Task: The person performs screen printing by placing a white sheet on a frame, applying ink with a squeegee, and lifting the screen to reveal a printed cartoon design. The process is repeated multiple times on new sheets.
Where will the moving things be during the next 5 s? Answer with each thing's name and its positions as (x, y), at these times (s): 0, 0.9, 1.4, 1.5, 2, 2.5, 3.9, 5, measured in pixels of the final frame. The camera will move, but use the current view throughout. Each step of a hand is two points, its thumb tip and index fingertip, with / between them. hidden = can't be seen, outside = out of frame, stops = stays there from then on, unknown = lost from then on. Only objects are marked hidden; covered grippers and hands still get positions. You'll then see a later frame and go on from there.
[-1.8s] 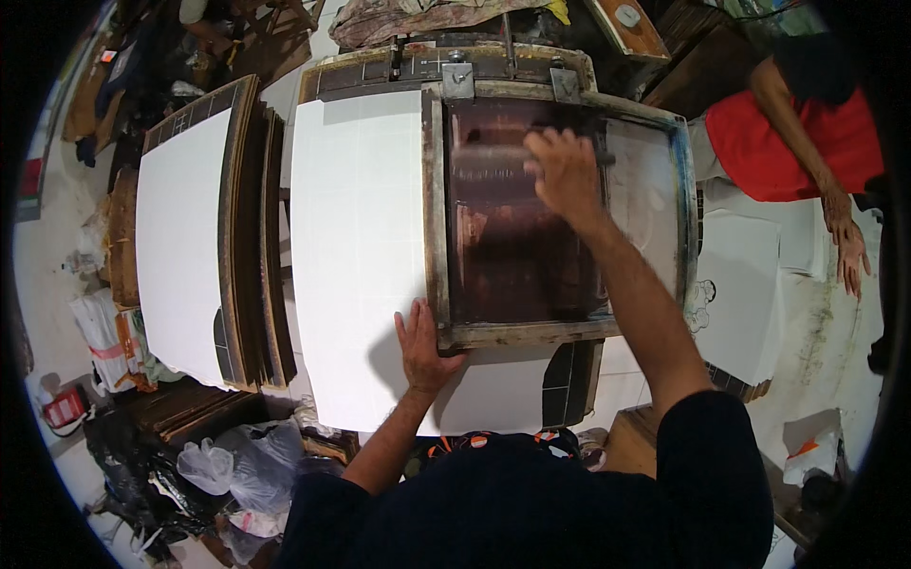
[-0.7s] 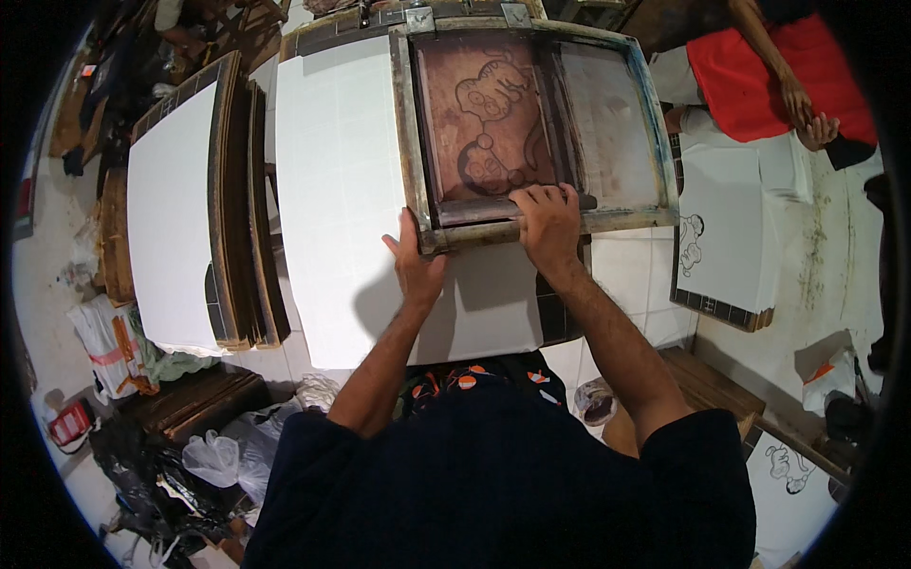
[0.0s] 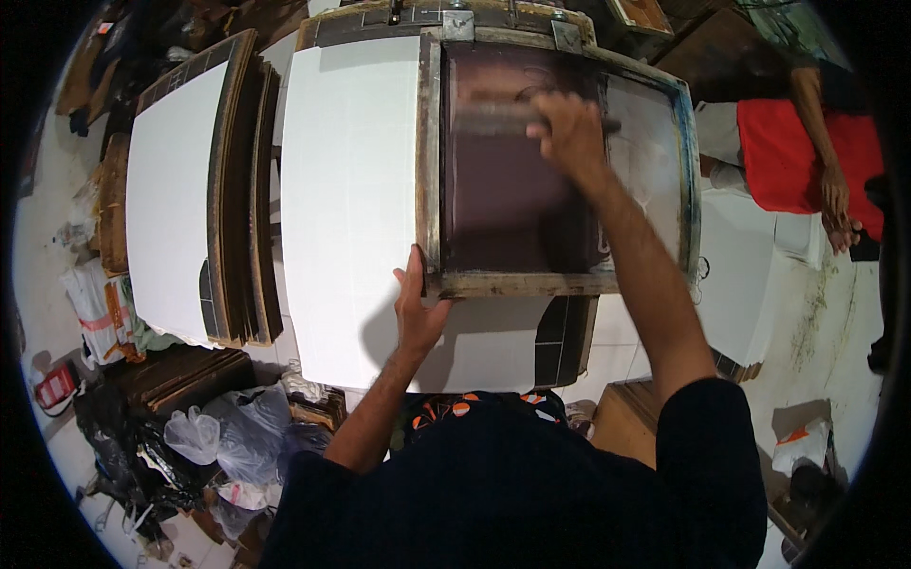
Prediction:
hinged wooden printing screen: (561, 164) (592, 172) (779, 85) (760, 57) outside outside outside (702, 95)
wooden squeegee: (534, 121) (569, 274) hidden hidden hidden hidden hidden (672, 4)
white sheet on dark board: (177, 192) (177, 192) (177, 192) (177, 192) (182, 210) (185, 206) (438, 207) (417, 208)
left hand: (450, 296)/(412, 247) (468, 294)/(389, 224) (230, 231)/(223, 218) (230, 280)/(223, 273) (236, 314)/(224, 288) (247, 295)/(244, 254) (317, 307)/(295, 308) (403, 251)/(386, 192)
right hand: (534, 126)/(534, 107) (530, 284)/(570, 254) unknown

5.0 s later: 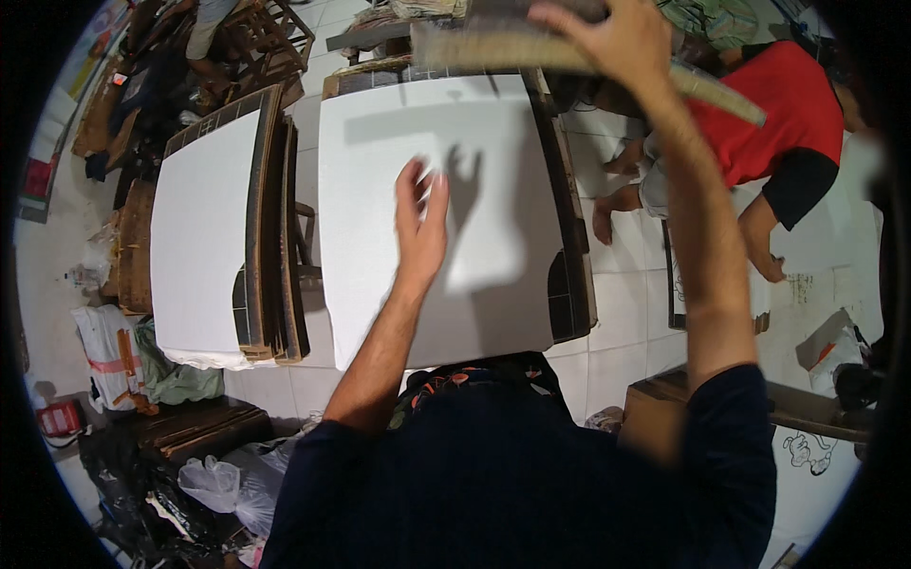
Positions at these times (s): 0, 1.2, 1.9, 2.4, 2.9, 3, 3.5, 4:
hinged wooden printing screen: (576, 50) (533, 162) (533, 166) (537, 161) stops
wooden squeegee: (548, 14) (499, 108) (491, 91) (525, 231) (527, 223) (527, 211) (516, 174) (506, 134)
left hand: (436, 186)/(415, 169) (476, 286)/(434, 240) (476, 295)/(432, 249) (472, 280)/(435, 237) (466, 269)/(427, 231) (465, 269)/(428, 232) (462, 273)/(428, 234) (461, 277)/(428, 237)
right hand: (542, 17)/(585, 6) (491, 116)/(498, 104) (494, 98)/(488, 82) (529, 248)/(521, 219) (529, 228)/(523, 212) (526, 218)/(522, 200) (513, 181)/(513, 164) (507, 140)/(505, 129)

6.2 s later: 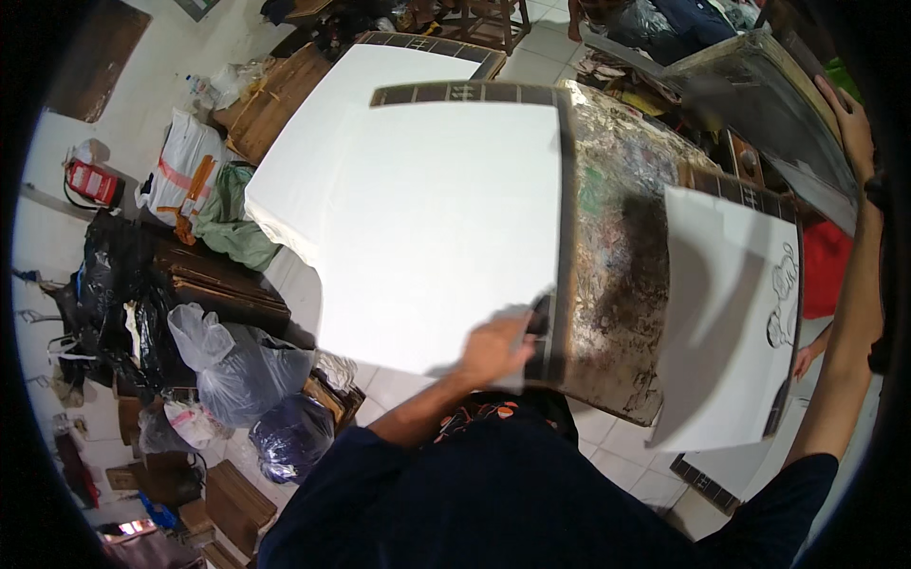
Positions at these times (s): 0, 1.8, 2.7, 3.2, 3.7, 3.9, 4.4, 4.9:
hinged wooden printing screen: (769, 114) (803, 152) (691, 261) (683, 257) (675, 259) (676, 260) (679, 260) (689, 260)
wooden squeegee: hidden hidden (658, 298) (658, 295) (679, 191) (679, 205) (672, 239) (650, 306)
white sheet on dark board: (444, 230) (583, 254) (583, 246) stops
left hand: (506, 326)/(502, 300) (463, 279)/(423, 263) (574, 275)/(571, 289) (579, 327)/(575, 268) (572, 337)/(569, 275) (572, 338)/(569, 275) (576, 330)/(573, 272) (576, 309)/(576, 261)
right hand: (819, 83)/(836, 85) (810, 34)/(822, 61) (638, 297)/(658, 289) (649, 291)/(658, 282) (674, 196)/(678, 188) (676, 206)/(679, 195) (669, 244)/(671, 230) (647, 313)/(654, 297)

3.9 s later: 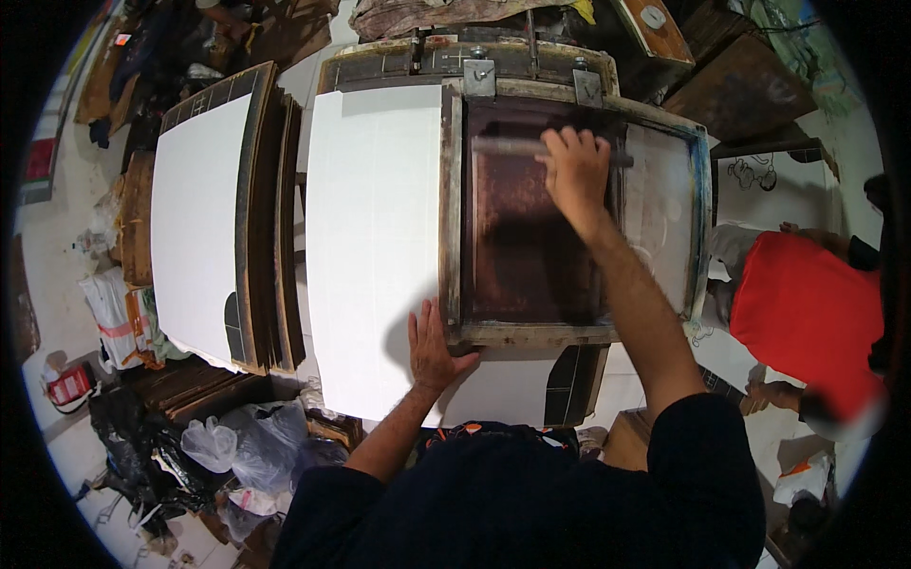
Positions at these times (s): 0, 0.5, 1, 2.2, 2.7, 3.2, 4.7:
hinged wooden printing screen: (576, 213) (579, 218) (586, 228) (580, 222) (624, 279) (776, 122) (753, 6)
wooden squeegee: (551, 151) (552, 206) (544, 309) (548, 207) (607, 336) hidden hidden
white sheet on dark board: (206, 220) (206, 220) (206, 220) (206, 220) (206, 220) (210, 207) (414, 243)
left hand: (474, 354)/(435, 303) (474, 345)/(436, 300) (465, 325)/(435, 285) (455, 343)/(430, 302) (480, 349)/(389, 277) (264, 326)/(252, 312) (308, 359)/(297, 362)
right hand: (548, 153)/(546, 138) (552, 213)/(547, 196) (545, 314)/(544, 300) (553, 217)/(550, 204) (552, 337)/(615, 316) unknown

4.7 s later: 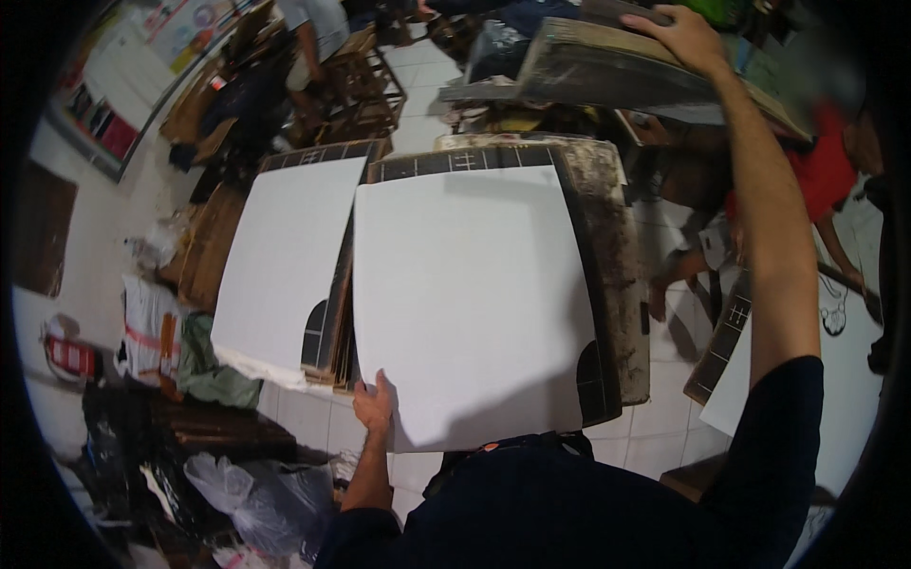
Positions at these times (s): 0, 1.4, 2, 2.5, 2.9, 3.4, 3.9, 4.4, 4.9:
hinged wooden printing screen: (648, 71) (669, 97) (616, 244) (611, 244) (605, 249) (601, 251) (607, 248) stops
wooden squeegee: (633, 14) hidden (598, 295) (595, 301) (577, 184) (577, 181) (590, 262) (596, 295) (597, 272)
white sheet on dark board: (477, 299) (522, 285) (510, 280) stops
left hand: (383, 373)/(364, 384) (428, 338)/(387, 334) (509, 307)/(531, 318) (542, 351)/(514, 303) (541, 358)/(511, 311) (542, 360)/(510, 315) (540, 349)/(513, 305) (534, 337)/(508, 297) (532, 339)/(509, 298)
right hand: (630, 23)/(660, 19) (624, 39)/(656, 37) (580, 303)/(595, 286) (591, 304)/(593, 292) (572, 189)/(575, 180) (580, 192)/(576, 179) (593, 269)/(588, 254) (594, 296)/(594, 283) (593, 273)/(593, 260)

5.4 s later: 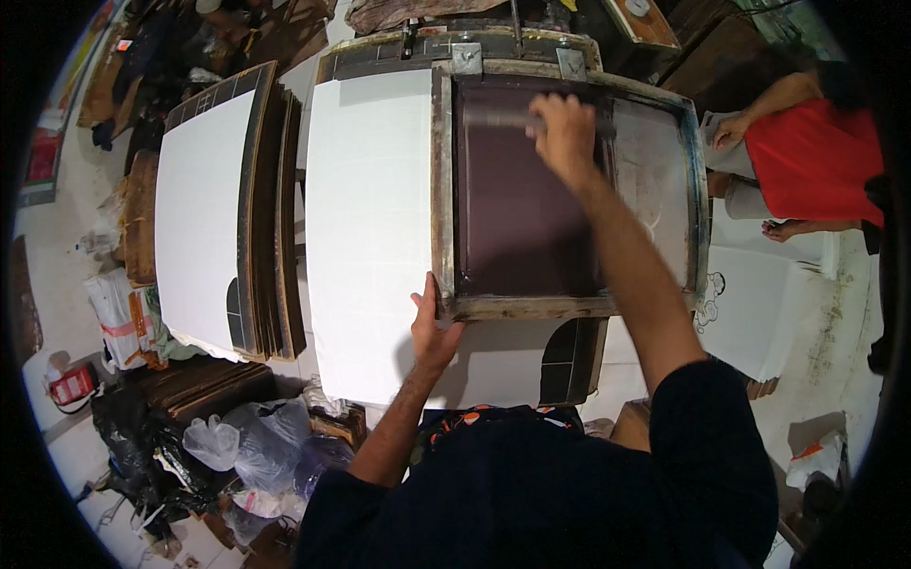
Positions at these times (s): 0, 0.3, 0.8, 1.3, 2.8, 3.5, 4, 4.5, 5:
hinged wooden printing screen: (569, 192) (575, 193) (589, 137) outside outside outside outside (639, 200) (577, 197)
wooden squeegee: (538, 122) (535, 297) (635, 101) hidden hidden hidden hidden (614, 223) (541, 256)
white sheet on dark board: (206, 216) (206, 216) (206, 216) (218, 223) (379, 253) (460, 227) (458, 221) (444, 251) (444, 251)
left hand: (459, 319)/(427, 273) (462, 313)/(427, 267) (451, 241)/(351, 145) (270, 320)/(256, 308) (295, 373)/(303, 383) (352, 329)/(322, 325) (349, 321)/(320, 317) (399, 262)/(442, 221) (467, 313)/(426, 273)
right hand: (535, 129)/(535, 114) (545, 306)/(539, 283) (646, 134)/(729, 93) unknown

